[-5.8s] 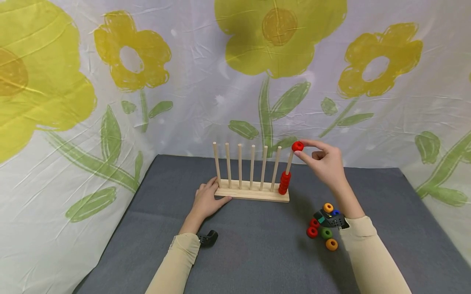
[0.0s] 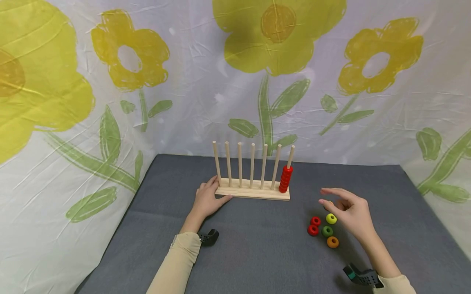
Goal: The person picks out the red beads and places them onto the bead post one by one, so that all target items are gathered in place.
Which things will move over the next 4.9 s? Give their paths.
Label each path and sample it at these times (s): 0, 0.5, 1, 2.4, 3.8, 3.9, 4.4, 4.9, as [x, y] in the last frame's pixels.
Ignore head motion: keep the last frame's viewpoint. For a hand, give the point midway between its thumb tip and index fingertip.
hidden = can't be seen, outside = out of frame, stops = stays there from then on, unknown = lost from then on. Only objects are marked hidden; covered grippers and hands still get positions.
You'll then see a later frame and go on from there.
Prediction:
red wooden bead: [316, 221] [316, 221] [316, 221] [315, 221] [323, 205] [323, 202] [322, 190] [320, 181]
right hand: [314, 196] [316, 203] [313, 212] [306, 220] [315, 205] [315, 202] [314, 190] [311, 181]

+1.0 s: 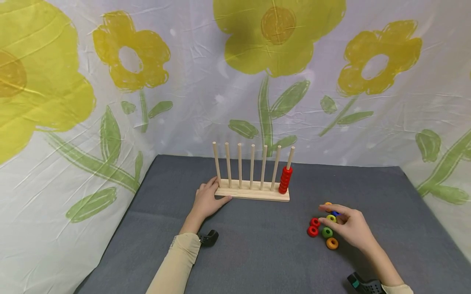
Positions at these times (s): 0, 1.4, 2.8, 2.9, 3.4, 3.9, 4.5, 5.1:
red wooden bead: [315, 222] [314, 222] [322, 205] [323, 203] [322, 191] [320, 182] [314, 170] [308, 160]
right hand: [312, 213] [306, 221] [314, 206] [315, 203] [314, 191] [311, 182] [306, 170] [300, 160]

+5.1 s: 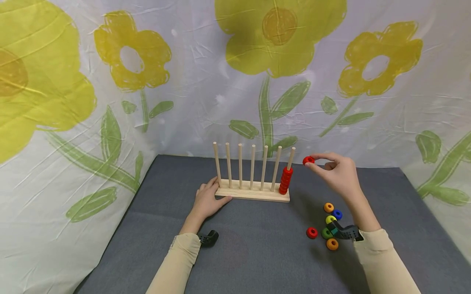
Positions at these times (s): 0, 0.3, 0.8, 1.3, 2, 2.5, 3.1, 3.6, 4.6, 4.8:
red wooden bead: [308, 161] [304, 156] [301, 150] [300, 145] [294, 146] [293, 150] [289, 166] stops
right hand: [300, 161] [296, 156] [293, 150] [293, 146] [287, 146] [285, 149] [286, 151] [295, 160] [305, 204] [307, 211]

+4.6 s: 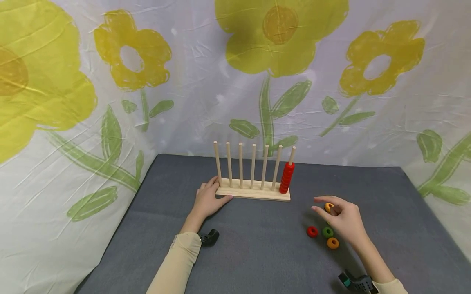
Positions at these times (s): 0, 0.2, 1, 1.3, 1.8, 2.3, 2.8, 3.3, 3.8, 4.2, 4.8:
red wooden bead: [313, 232] [313, 232] [313, 232] [313, 232] [313, 231] [312, 232] [314, 226] [318, 212] [314, 194] [309, 184] [304, 170]
right hand: [306, 204] [307, 211] [304, 228] [306, 229] [306, 230] [305, 230] [307, 226] [312, 213] [308, 195] [302, 185] [297, 171]

